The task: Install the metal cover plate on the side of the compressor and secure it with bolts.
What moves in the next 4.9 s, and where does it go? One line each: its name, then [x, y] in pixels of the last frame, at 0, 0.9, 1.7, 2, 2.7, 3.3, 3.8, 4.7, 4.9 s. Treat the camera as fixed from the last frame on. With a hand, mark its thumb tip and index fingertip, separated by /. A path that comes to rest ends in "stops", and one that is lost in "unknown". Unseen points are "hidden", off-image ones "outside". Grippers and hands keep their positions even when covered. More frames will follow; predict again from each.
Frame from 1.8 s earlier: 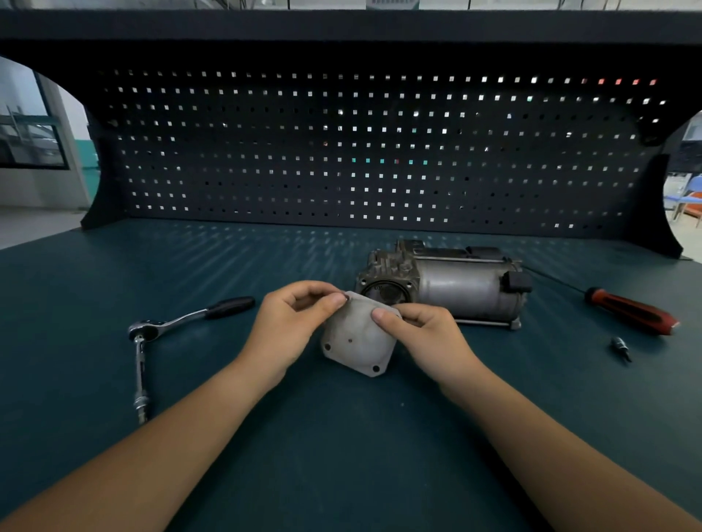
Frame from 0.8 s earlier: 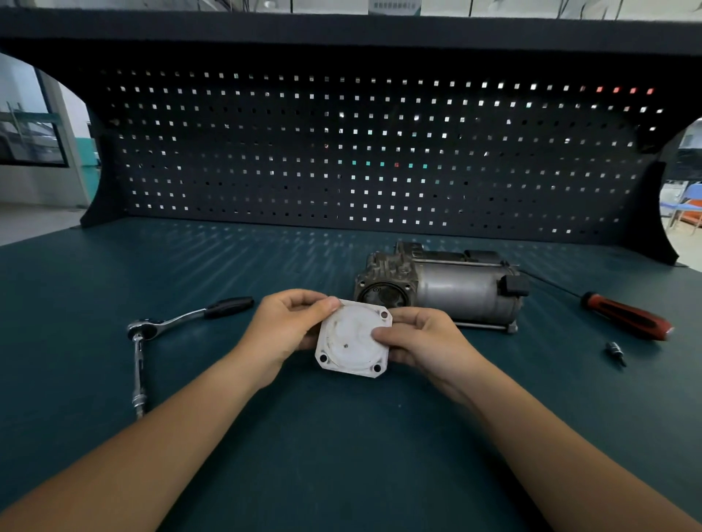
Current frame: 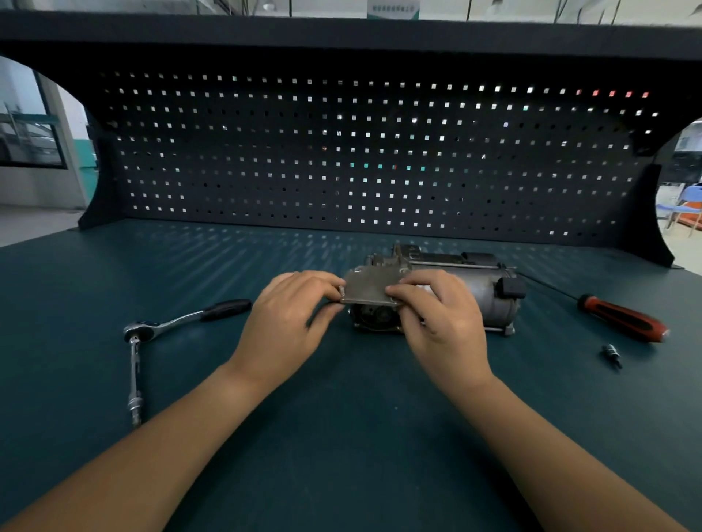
square metal cover plate: [371, 285] [353, 323] [354, 317] [356, 271] [365, 264] [366, 288] [366, 291] [356, 327] [355, 328]
small steel bolt: hidden hidden hidden hidden [324, 267] [331, 282] [325, 290] [331, 299] [330, 302]
left hand: [339, 300]/[333, 297] [325, 291]/[329, 279] [322, 293]/[329, 280] [314, 267]/[318, 255] [315, 268]/[322, 261] [330, 291]/[326, 277] [326, 294]/[327, 284] [327, 300]/[332, 306] [327, 303]/[330, 307]
right hand: [411, 290]/[396, 283] [373, 309]/[372, 298] [376, 308]/[370, 295] [397, 283]/[397, 266] [401, 286]/[399, 262] [390, 291]/[393, 282] [388, 296]/[385, 286] [375, 312]/[378, 298] [374, 315]/[377, 299]

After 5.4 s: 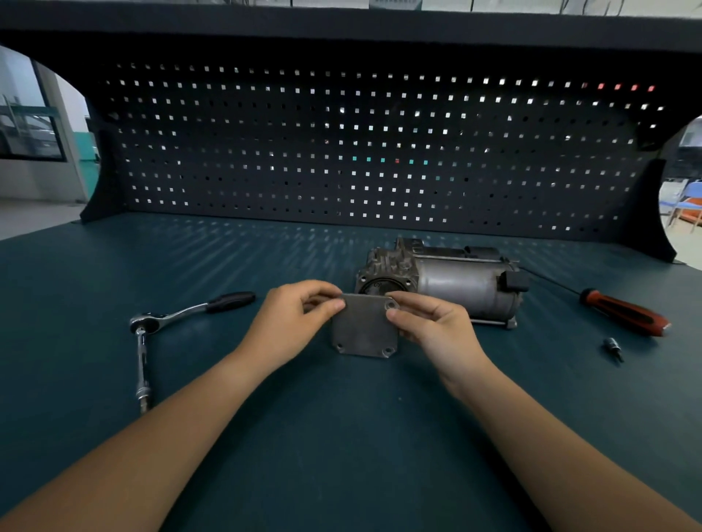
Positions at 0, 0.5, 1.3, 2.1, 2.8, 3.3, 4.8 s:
square metal cover plate: [365, 326] [385, 305] [386, 304] [382, 305] [381, 305] [388, 296] [388, 296]
ratchet wrench with black handle and extension: [179, 316] [179, 316] [179, 316] [179, 316] [177, 311] [146, 277] [296, 297]
left hand: [340, 301]/[347, 294] [357, 282]/[358, 272] [361, 282]/[355, 285] [360, 287]/[354, 295] [200, 306]/[182, 309] [152, 244]/[160, 263] [319, 264]/[315, 303]
right hand: [382, 311]/[384, 295] [405, 292]/[401, 272] [407, 289]/[411, 277] [406, 294]/[418, 289] [401, 292]/[409, 277] [339, 334]/[337, 337] [350, 291]/[336, 290]

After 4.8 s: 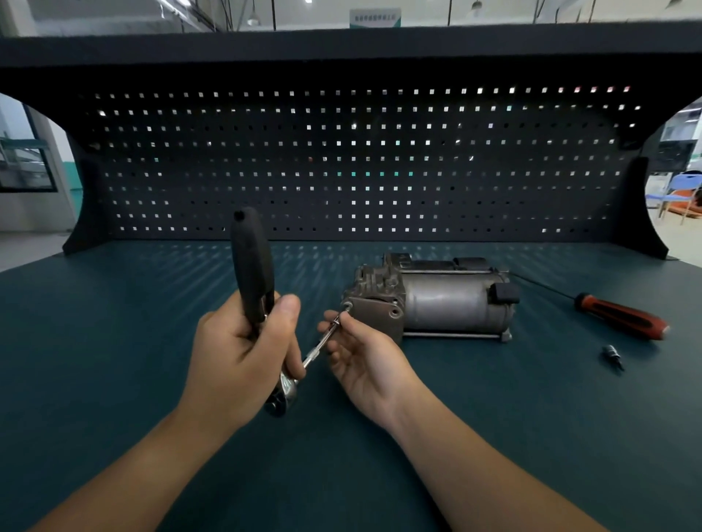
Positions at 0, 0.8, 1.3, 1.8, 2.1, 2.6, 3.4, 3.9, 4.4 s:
ratchet wrench with black handle and extension: [263, 335] [282, 352] [305, 376] [310, 382] [361, 420] [339, 397] [359, 406] [343, 395] [267, 358]
left hand: [288, 296]/[288, 338] [301, 312]/[321, 331] [328, 339]/[349, 339] [341, 344]/[360, 335] [402, 418]/[385, 411] [375, 373]/[375, 362] [364, 377]/[352, 329] [356, 368]/[355, 341] [341, 322]/[374, 340]
right hand: [334, 314]/[319, 315] [340, 315]/[324, 319] [340, 316]/[321, 320] [329, 320]/[331, 346] [333, 316]/[325, 339] [331, 318]/[334, 341] [325, 315]/[335, 341] [329, 308]/[333, 339] [337, 305]/[332, 329]

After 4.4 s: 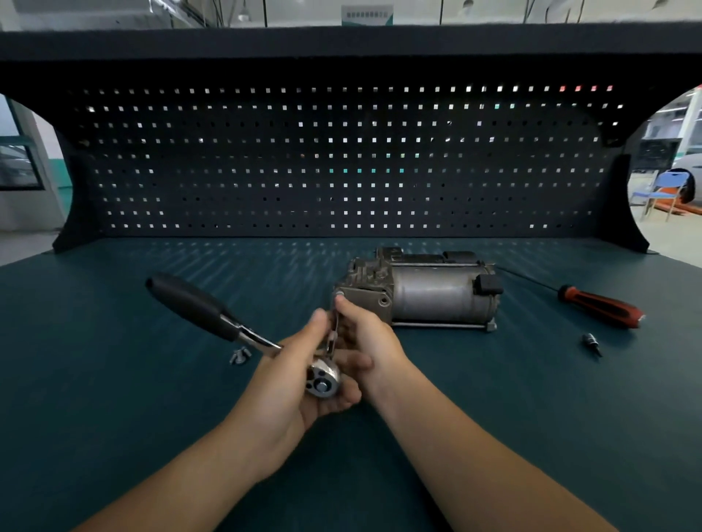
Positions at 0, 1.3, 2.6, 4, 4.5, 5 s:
ratchet wrench with black handle and extension: [261, 343] [362, 382] [252, 315] [252, 331] [376, 379] [248, 319]
left hand: [332, 311]/[364, 328] [350, 351]/[338, 308] [323, 333]/[333, 345] [325, 317]/[350, 332] [342, 341]/[345, 317] [325, 324]/[333, 302]

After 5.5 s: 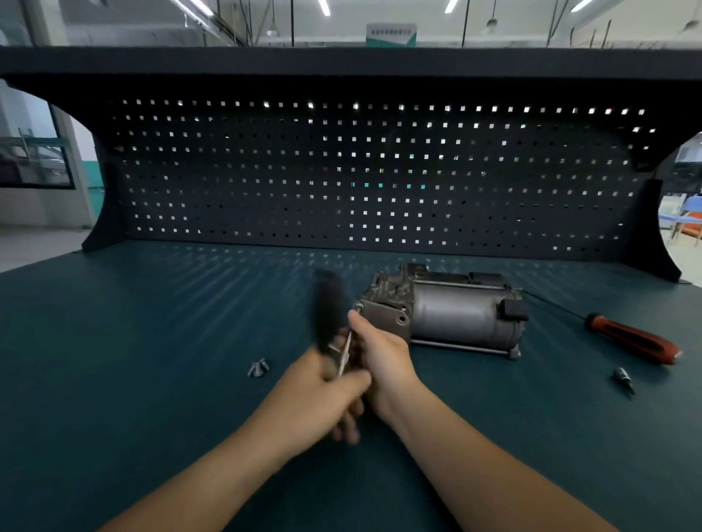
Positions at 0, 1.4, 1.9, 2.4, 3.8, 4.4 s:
ratchet wrench with black handle and extension: [332, 352] [378, 403] [375, 388] [254, 334] [320, 327] [377, 418]
left hand: [360, 362]/[362, 346] [364, 364]/[360, 319] [351, 363]/[358, 347] [319, 304]/[353, 322] [364, 330]/[371, 337] [363, 387]/[347, 308]
right hand: [342, 314]/[337, 333] [339, 314]/[330, 333] [346, 314]/[328, 331] [339, 305]/[326, 322] [344, 315]/[331, 333] [341, 314]/[333, 336]

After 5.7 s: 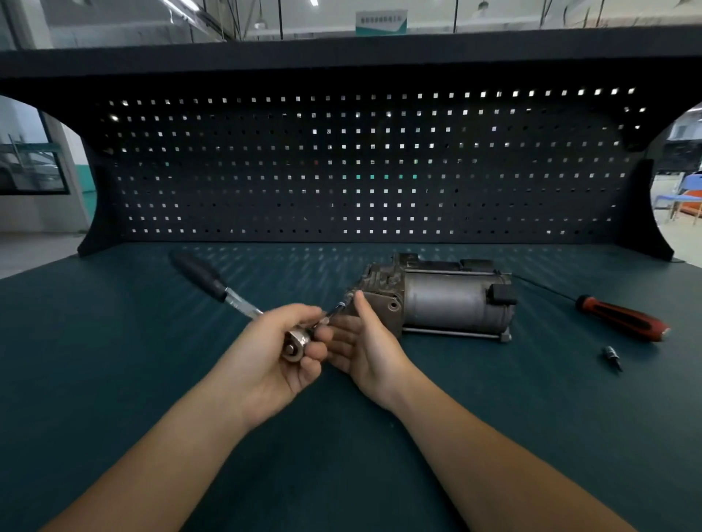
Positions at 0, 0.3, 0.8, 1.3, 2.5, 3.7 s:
ratchet wrench with black handle and extension: [247, 308] [384, 387] [240, 323] [273, 320] [326, 355] [261, 336]
left hand: [323, 311]/[330, 317] [352, 349]/[354, 303] [314, 318]/[331, 323] [335, 331]/[350, 337] [319, 357]/[320, 373] [326, 350]/[352, 327]
right hand: [349, 291]/[315, 318] [339, 297]/[317, 320] [333, 302]/[319, 315] [336, 300]/[325, 318] [331, 309]/[325, 322] [337, 304]/[321, 313]

